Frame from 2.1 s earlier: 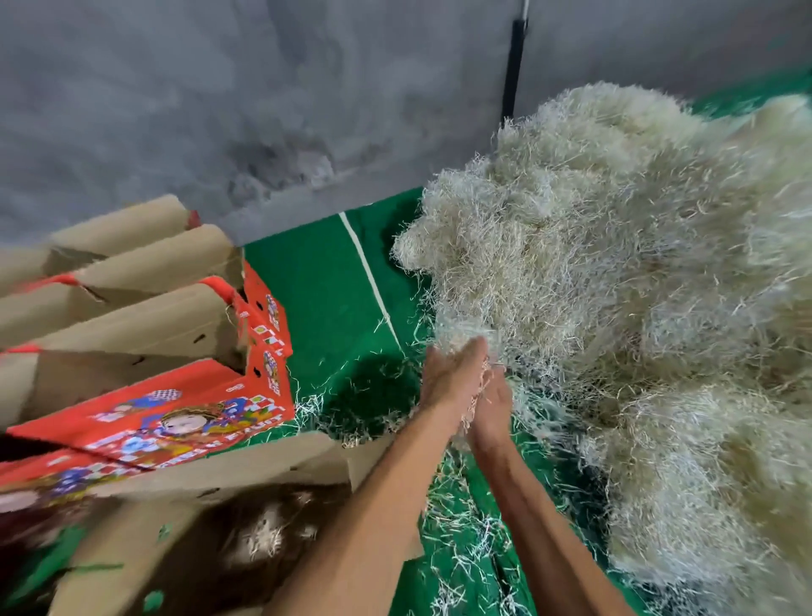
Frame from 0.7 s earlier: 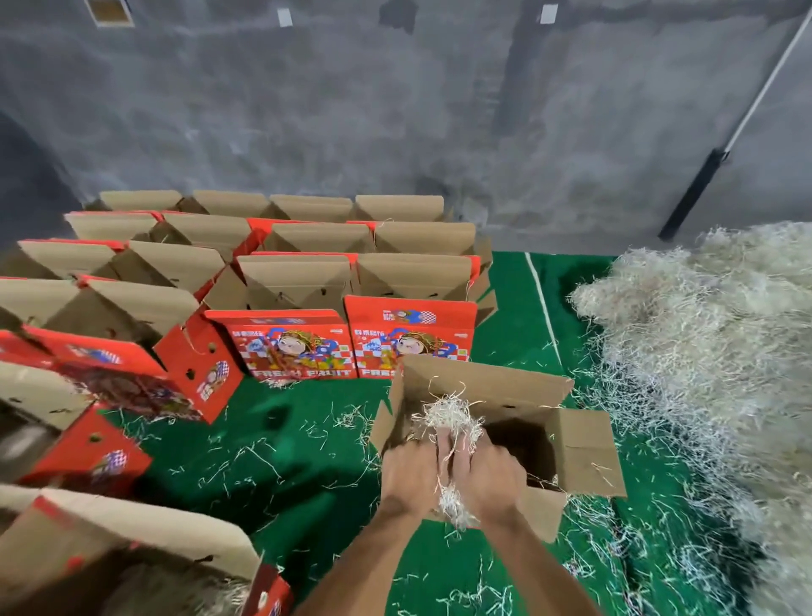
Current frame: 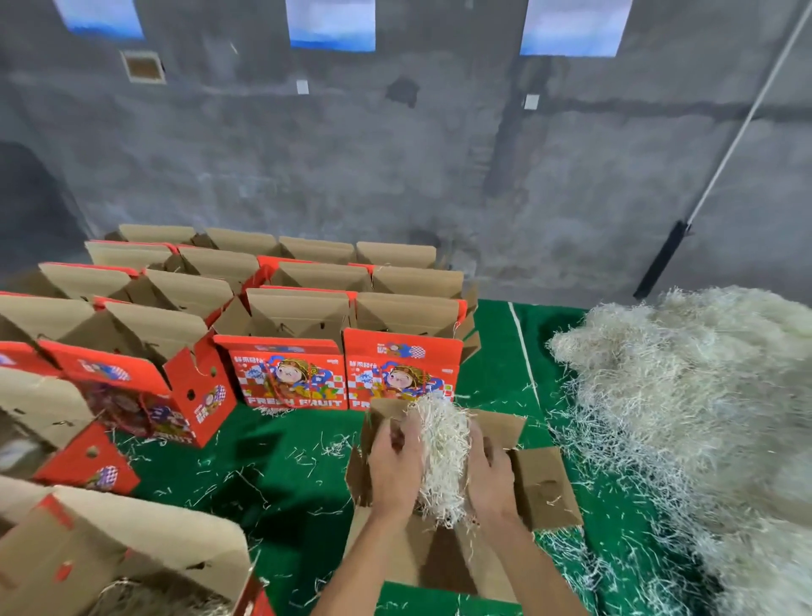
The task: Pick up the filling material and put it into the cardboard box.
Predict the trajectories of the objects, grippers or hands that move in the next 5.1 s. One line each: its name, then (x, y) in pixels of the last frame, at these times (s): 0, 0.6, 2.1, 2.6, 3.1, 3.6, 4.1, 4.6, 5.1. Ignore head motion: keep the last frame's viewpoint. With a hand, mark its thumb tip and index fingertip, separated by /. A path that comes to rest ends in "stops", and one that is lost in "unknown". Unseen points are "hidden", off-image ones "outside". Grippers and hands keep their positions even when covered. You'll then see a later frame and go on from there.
bunch of shredded paper filler: (440, 455) (454, 458) (437, 468) (450, 468) (446, 463) (461, 453) (457, 464) (440, 469) (436, 485)
left hand: (424, 414)/(426, 429) (388, 415)/(386, 432) (431, 442)/(415, 452) (443, 415)/(439, 446) (358, 413)/(355, 430) (443, 412)/(435, 419) (439, 402)/(422, 444) (420, 416)/(402, 432) (417, 501)/(416, 478)
right hand: (474, 422)/(465, 443) (537, 438)/(527, 436) (456, 452)/(456, 444) (468, 420)/(472, 451) (539, 427)/(532, 456) (483, 424)/(479, 447) (492, 410)/(495, 451) (494, 440)/(486, 447) (469, 508)/(447, 497)

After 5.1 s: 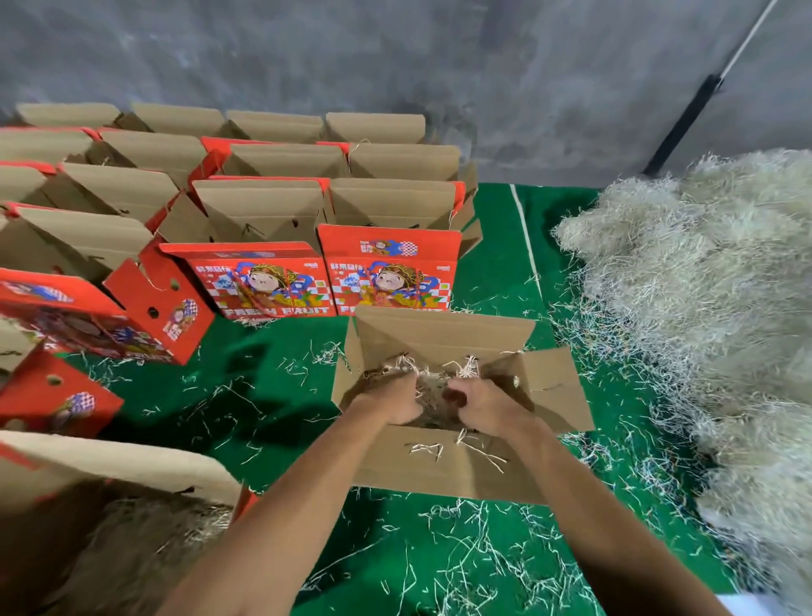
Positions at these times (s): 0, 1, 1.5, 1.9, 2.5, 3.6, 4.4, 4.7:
bunch of shredded paper filler: (434, 391) (436, 423) (440, 425) (445, 418) (446, 421) (435, 405) (447, 426) (437, 418)
left hand: (415, 409)/(413, 384) (396, 425)/(392, 417) (402, 432)/(395, 429) (406, 416)/(410, 411) (420, 419)/(421, 401) (408, 429)/(404, 417) (417, 424)/(414, 418) (413, 440)/(407, 431)
right hand: (470, 412)/(446, 402) (473, 434)/(470, 417) (473, 431)/(473, 416) (471, 419)/(458, 417) (472, 434)/(467, 422) (428, 442)/(427, 438) (469, 430)/(467, 427) (443, 443)/(441, 433)

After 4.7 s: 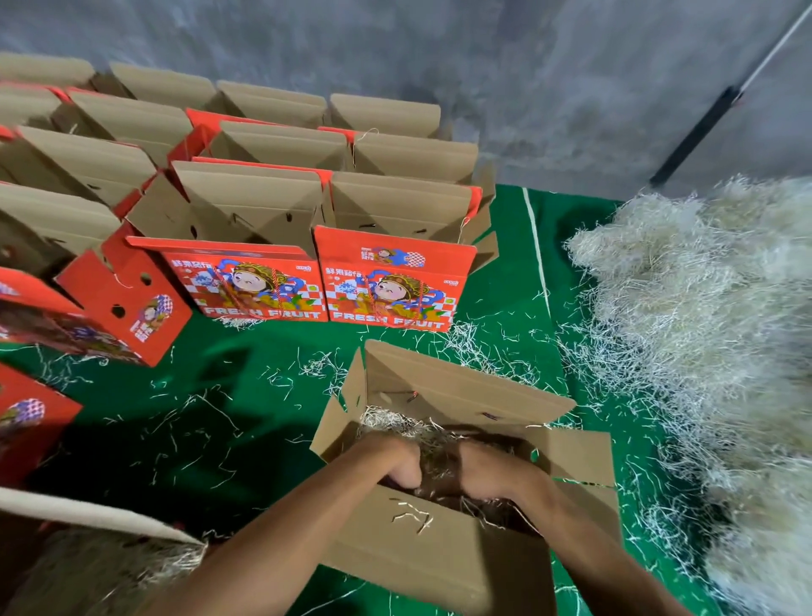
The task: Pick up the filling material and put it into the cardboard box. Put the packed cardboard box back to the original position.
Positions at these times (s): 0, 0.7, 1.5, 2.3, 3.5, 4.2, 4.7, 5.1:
bunch of shredded paper filler: (434, 455) (452, 468) (443, 458) (438, 469) (437, 485) outside outside outside
red cardboard fruit box: (457, 472) (457, 472) (457, 472) (457, 472) (457, 472) (458, 468) (429, 500) (282, 492)
left hand: (406, 479)/(400, 464) (416, 434)/(424, 431) (396, 460)/(397, 437) (390, 461)/(394, 445) (394, 463)/(385, 448) (469, 554)/(497, 539) (376, 545)/(424, 513) (288, 534)/(329, 511)
right hand: (440, 488)/(438, 472) (472, 482)/(469, 472) (473, 498)/(472, 489) (483, 474)/(469, 437) (483, 420)/(480, 425) (550, 450)/(576, 443) (544, 442)/(538, 433) (397, 443)/(404, 443)

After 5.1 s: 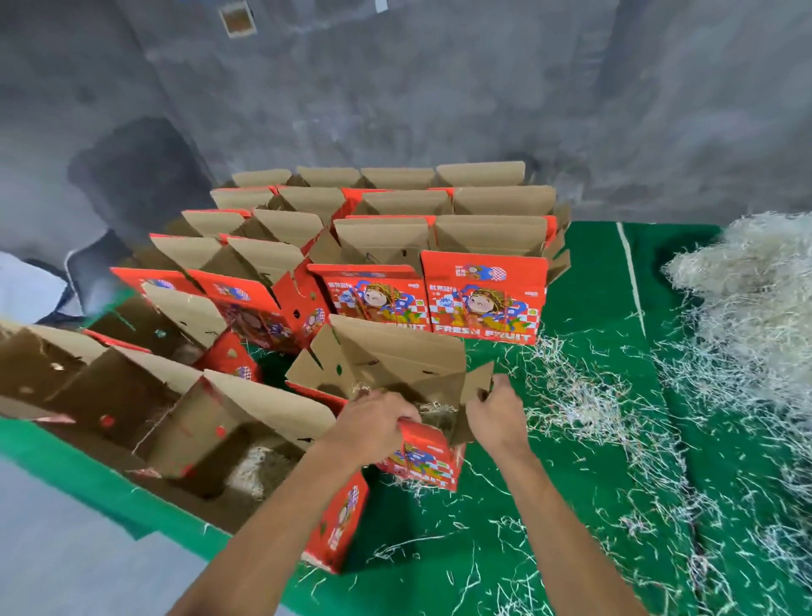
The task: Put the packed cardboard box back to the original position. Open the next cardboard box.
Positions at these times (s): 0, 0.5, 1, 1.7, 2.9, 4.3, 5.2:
bunch of shredded paper filler: (429, 413) (262, 380) (188, 358) (148, 315) (148, 315) hidden hidden
red cardboard fruit box: (393, 400) (274, 367) (208, 352) (249, 393) stops
red cardboard fruit box: (263, 295) (263, 295) (263, 295) (263, 295) (303, 322) (584, 380) (589, 380)
left hand: (395, 426)/(422, 422) (280, 387)/(299, 392) (212, 369)/(221, 373) (212, 310)/(225, 311) (308, 303)/(307, 312) (665, 433)/(637, 442) (623, 448)/(612, 447)
right hand: (474, 390)/(480, 391) (339, 373)/(339, 381) (277, 368)/(274, 376) (248, 275)/(264, 310) (356, 330)/(362, 341) (664, 402)/(663, 362) (668, 402)/(643, 405)

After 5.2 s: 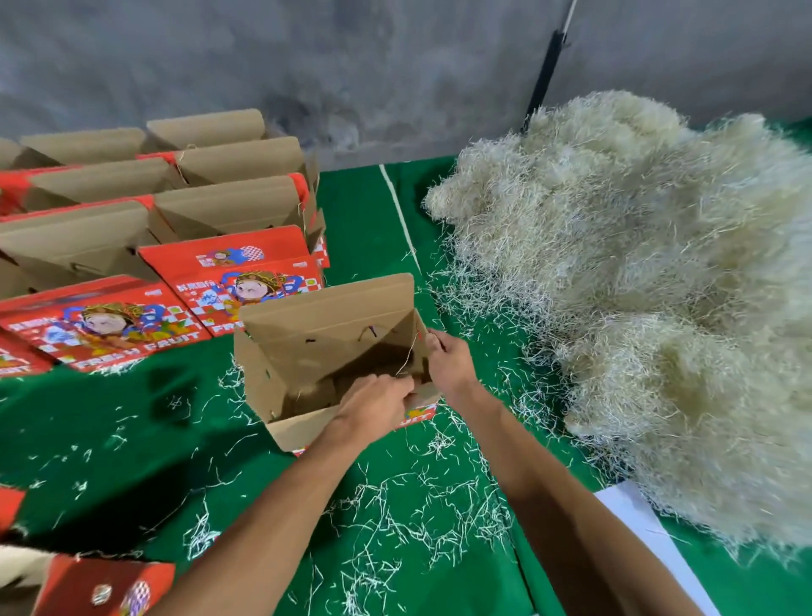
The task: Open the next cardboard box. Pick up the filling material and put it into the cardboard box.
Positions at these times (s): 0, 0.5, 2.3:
red cardboard fruit box: (336, 366) (381, 365) (381, 365)
left hand: (409, 395)/(401, 397) (540, 363)/(556, 326) (516, 165)/(512, 194)
right hand: (432, 339)/(415, 349) (563, 322)/(572, 304) (622, 204)/(564, 218)

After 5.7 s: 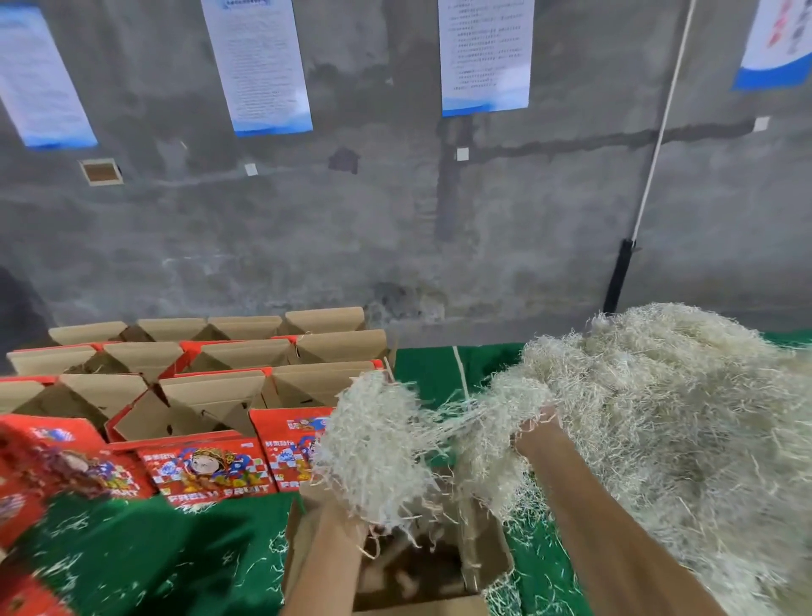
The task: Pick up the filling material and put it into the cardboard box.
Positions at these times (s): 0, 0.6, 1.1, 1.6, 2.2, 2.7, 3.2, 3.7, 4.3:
bunch of shredded paper filler: hidden hidden (478, 423) (421, 474) (387, 513) (398, 538) (382, 549) (375, 535) (372, 550)
clump of shredded paper filler: hidden (541, 394) (593, 427) hidden hidden hidden hidden hidden hidden

